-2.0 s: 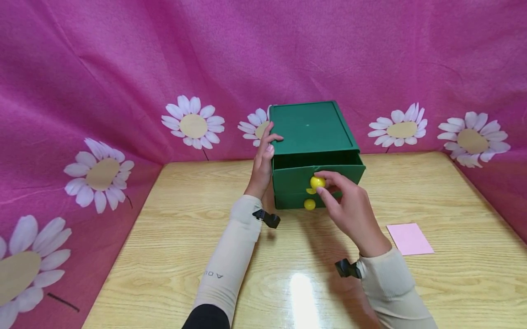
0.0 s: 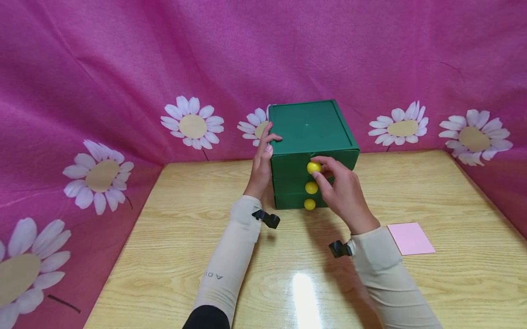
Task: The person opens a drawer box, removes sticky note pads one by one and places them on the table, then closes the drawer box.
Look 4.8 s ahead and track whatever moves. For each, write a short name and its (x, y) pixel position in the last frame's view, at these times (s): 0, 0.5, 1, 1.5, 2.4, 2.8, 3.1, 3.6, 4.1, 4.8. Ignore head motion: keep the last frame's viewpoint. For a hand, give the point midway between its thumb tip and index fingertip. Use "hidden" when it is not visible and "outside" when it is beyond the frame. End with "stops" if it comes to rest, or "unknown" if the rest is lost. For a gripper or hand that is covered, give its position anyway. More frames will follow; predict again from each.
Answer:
right hand: (313, 168) (313, 168) (313, 167) (314, 167) (320, 169) (324, 175) (324, 178) (319, 184) (314, 187) (311, 187)

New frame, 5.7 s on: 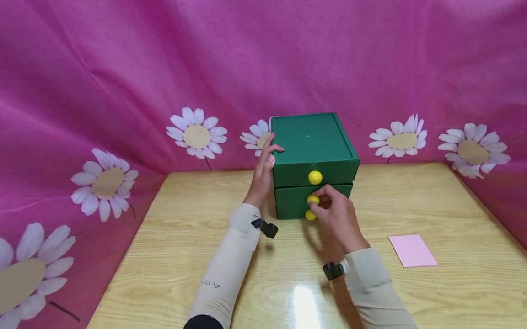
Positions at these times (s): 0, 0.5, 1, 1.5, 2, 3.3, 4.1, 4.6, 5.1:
green drawer with yellow knob: (313, 197) (314, 199) (314, 201) (315, 203) (316, 205) (316, 207) (317, 210) stops
right hand: (313, 199) (314, 201) (315, 206) (316, 210) (316, 214) (316, 220) (318, 225) (319, 228) (319, 233)

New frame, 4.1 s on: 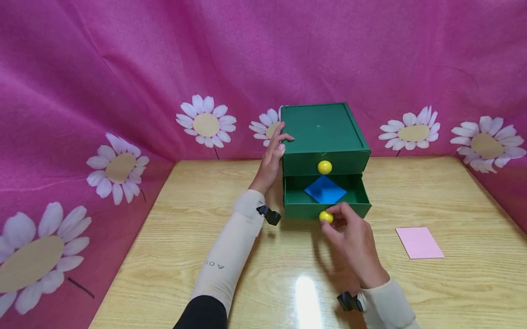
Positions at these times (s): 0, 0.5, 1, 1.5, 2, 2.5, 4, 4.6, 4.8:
green drawer with yellow knob: (326, 200) (327, 201) (327, 204) (327, 206) (328, 207) (327, 209) (330, 216) stops
right hand: (326, 215) (327, 218) (328, 223) (328, 227) (328, 231) (327, 234) (331, 249) stops

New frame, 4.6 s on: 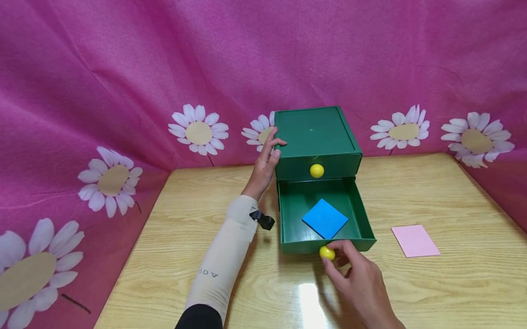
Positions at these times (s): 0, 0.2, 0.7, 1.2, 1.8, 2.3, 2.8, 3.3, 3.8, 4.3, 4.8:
right hand: (327, 251) (328, 251) (339, 241) (342, 221) (337, 212) (331, 212) (324, 215) (321, 216) stops

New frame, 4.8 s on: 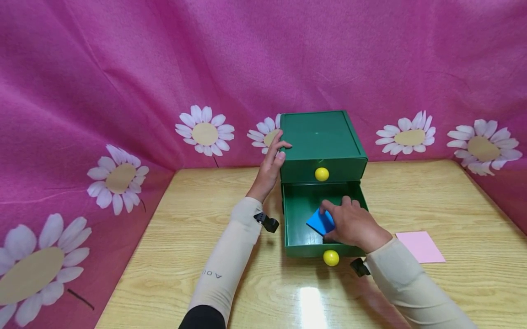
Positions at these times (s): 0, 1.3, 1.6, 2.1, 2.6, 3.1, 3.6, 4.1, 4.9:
blue sticky note pad: (326, 221) (326, 210) (327, 207) (337, 204) (351, 205) (366, 204) (382, 206) (390, 209) (390, 221)
right hand: (323, 222) (323, 211) (325, 209) (336, 207) (349, 206) (362, 206) (377, 207) (384, 209) (384, 218)

